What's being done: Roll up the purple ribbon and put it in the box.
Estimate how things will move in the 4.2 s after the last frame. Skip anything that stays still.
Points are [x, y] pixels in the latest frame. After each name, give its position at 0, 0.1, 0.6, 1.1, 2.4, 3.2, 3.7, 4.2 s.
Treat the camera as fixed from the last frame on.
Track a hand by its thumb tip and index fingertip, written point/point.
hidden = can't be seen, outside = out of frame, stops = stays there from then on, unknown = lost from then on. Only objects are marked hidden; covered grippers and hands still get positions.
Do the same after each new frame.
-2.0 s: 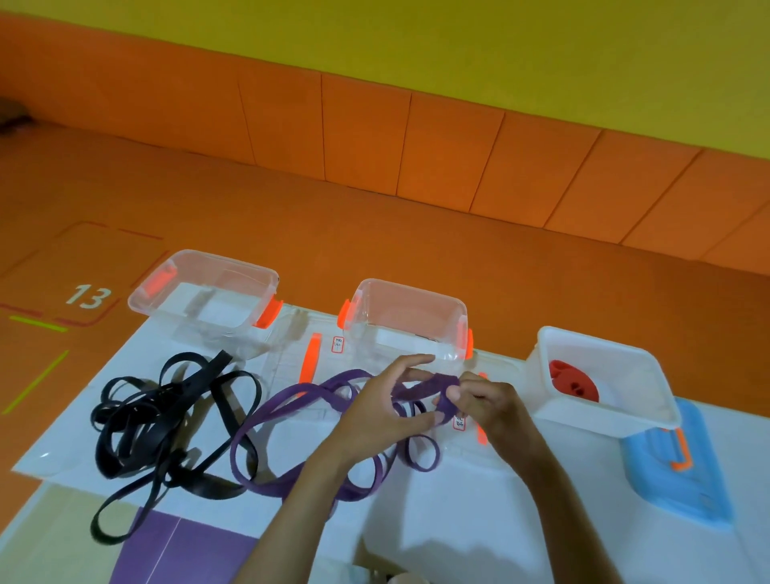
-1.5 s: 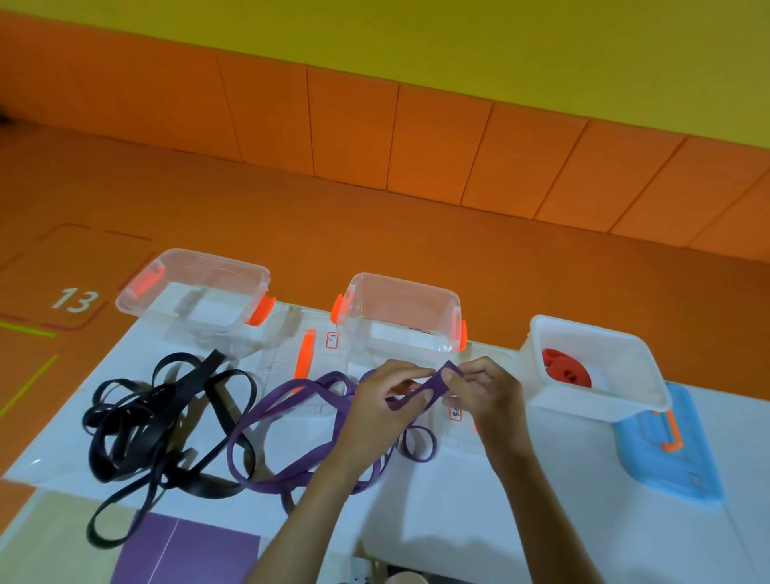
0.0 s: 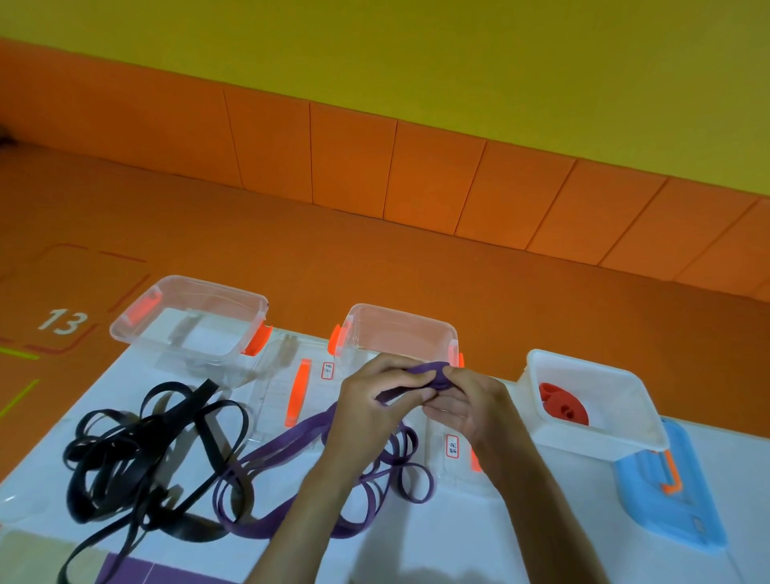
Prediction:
purple ribbon: [431, 374] [430, 369] [435, 374] [443, 382] [440, 311] [430, 351] [428, 332] [426, 339]
left hand: [426, 389]/[432, 370] [421, 382]/[431, 366] [429, 382]/[428, 361] [439, 387]/[428, 367] [437, 328]/[436, 288] [431, 348]/[435, 338] [429, 338]/[431, 314] [421, 352]/[426, 332]
right hand: [443, 379]/[427, 374] [439, 372]/[431, 369] [453, 370]/[440, 367] [451, 389]/[452, 371] [459, 318]/[455, 307] [437, 350]/[439, 327] [436, 337]/[442, 325] [431, 349]/[440, 332]

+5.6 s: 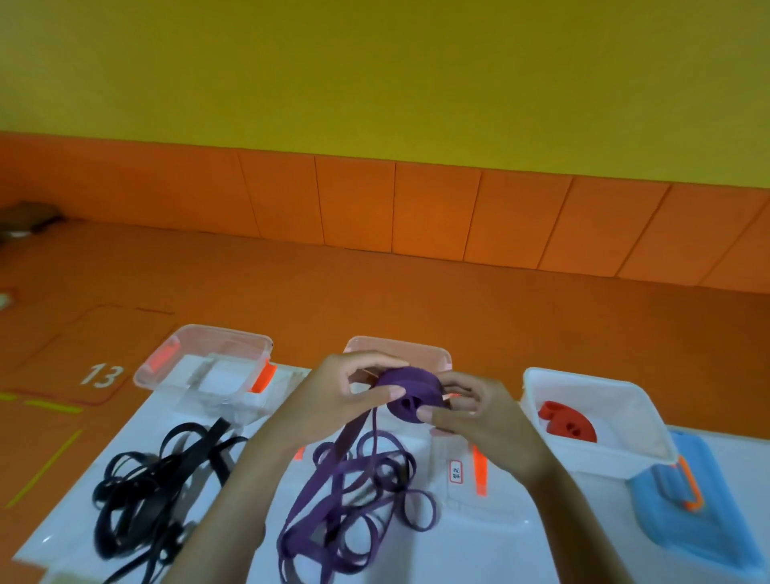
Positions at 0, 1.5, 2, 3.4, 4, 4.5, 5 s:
purple ribbon: [411, 394] [334, 386] [342, 368] [340, 387] [355, 380] [352, 359] [355, 367]
left hand: [402, 386]/[411, 364] [322, 395]/[329, 375] [326, 390]/[325, 377] [335, 387]/[345, 374] [360, 380]/[367, 345] [348, 360]/[360, 332] [345, 367]/[354, 343]
right hand: [418, 408]/[419, 388] [342, 391]/[353, 377] [358, 371]/[361, 360] [349, 396]/[348, 358] [355, 382]/[360, 358] [348, 351]/[353, 329] [354, 348]/[356, 342]

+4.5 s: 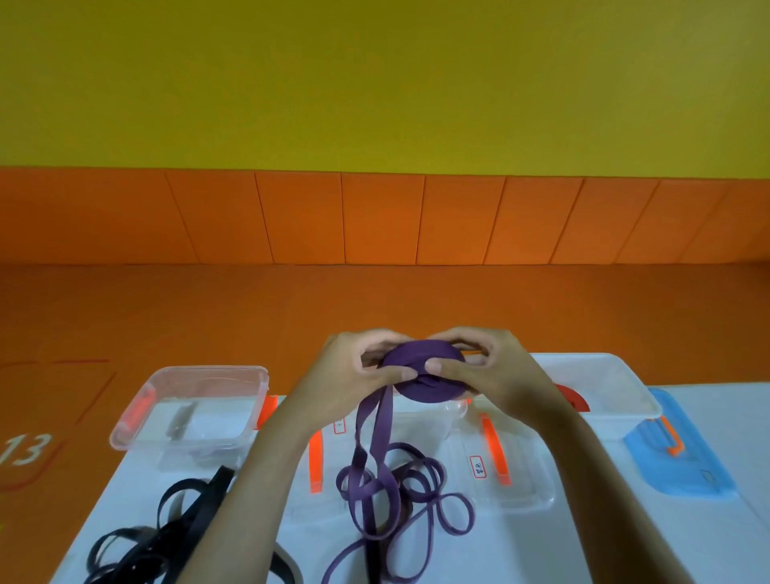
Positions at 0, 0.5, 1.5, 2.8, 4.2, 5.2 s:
purple ribbon: [423, 370] [425, 377] [416, 346] [401, 377] [430, 354] [436, 355]
left hand: [413, 372]/[419, 342] [412, 379]/[412, 354] [401, 351]/[400, 327] [389, 379]/[388, 349] [341, 486]/[337, 478] [279, 480]/[285, 477]
right hand: [425, 362]/[423, 338] [427, 358]/[423, 352] [440, 333]/[434, 325] [405, 372]/[403, 355] [429, 332]/[427, 316] [439, 331]/[437, 321]

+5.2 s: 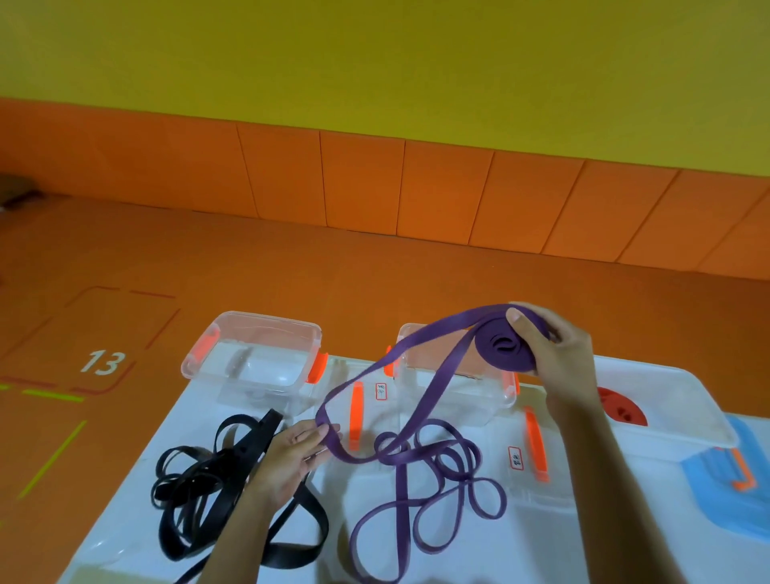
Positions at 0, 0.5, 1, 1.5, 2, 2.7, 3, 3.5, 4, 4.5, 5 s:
purple ribbon: [503, 341] [511, 338] [497, 343] [470, 362] [462, 369] [462, 373] [454, 378] [452, 369] [460, 372] [458, 389] [459, 382]
left hand: [328, 433]/[332, 431] [332, 433]/[335, 436] [333, 460]/[348, 425] [467, 376]/[459, 358] [452, 363]/[455, 353] [454, 373]/[454, 351] [444, 387]/[446, 367] [438, 376]/[446, 353] [448, 387]/[449, 371] [445, 386]/[448, 369] [452, 379]/[452, 358]
right hand: [513, 317]/[513, 306] [525, 312]/[522, 304] [509, 320]/[503, 305] [475, 349]/[468, 332] [480, 355]/[471, 338] [467, 384]/[469, 351] [457, 392]/[461, 360] [461, 384]/[457, 365] [455, 386]/[451, 363] [466, 394]/[460, 372] [476, 386]/[469, 366]

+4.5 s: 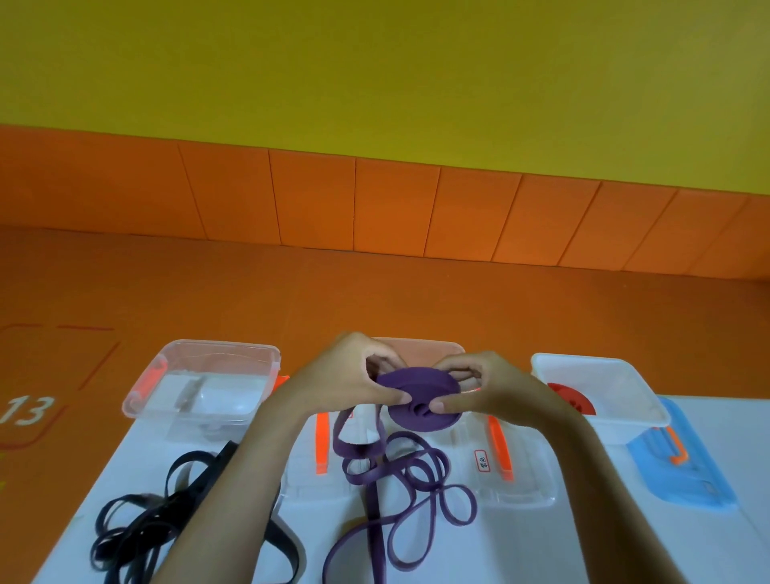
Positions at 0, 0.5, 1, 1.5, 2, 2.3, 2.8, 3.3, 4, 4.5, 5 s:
purple ribbon: [420, 399] [420, 392] [422, 396] [432, 397] [424, 382] [422, 383] [404, 388] [425, 403] [433, 373] [422, 366] [413, 393]
left hand: [407, 397]/[409, 380] [414, 390]/[412, 369] [404, 393]/[406, 369] [421, 377]/[424, 355] [400, 366]/[395, 336] [381, 366]/[391, 347] [374, 372]/[370, 353] [402, 368]/[393, 370] [408, 376]/[398, 359] [405, 363]/[399, 358] [397, 389]/[394, 382]
right hand: [428, 403]/[420, 382] [437, 394]/[429, 375] [440, 402]/[435, 377] [448, 388]/[444, 367] [445, 381]/[444, 366] [440, 379]/[441, 370] [417, 399]/[424, 373] [432, 370]/[432, 344] [449, 368]/[452, 356] [441, 369]/[436, 372] [429, 393]/[431, 399]

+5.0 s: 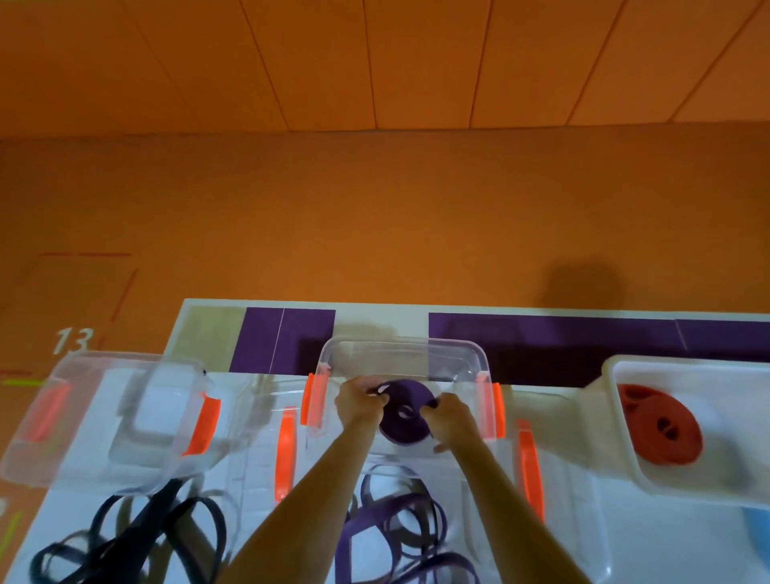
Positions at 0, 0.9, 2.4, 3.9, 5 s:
purple ribbon: [392, 530] [392, 530] outside [403, 575] outside
left hand: [385, 399]/[382, 383] [383, 401]/[379, 377] outside outside outside
right hand: [429, 410]/[433, 413] [417, 403]/[420, 384] outside outside outside

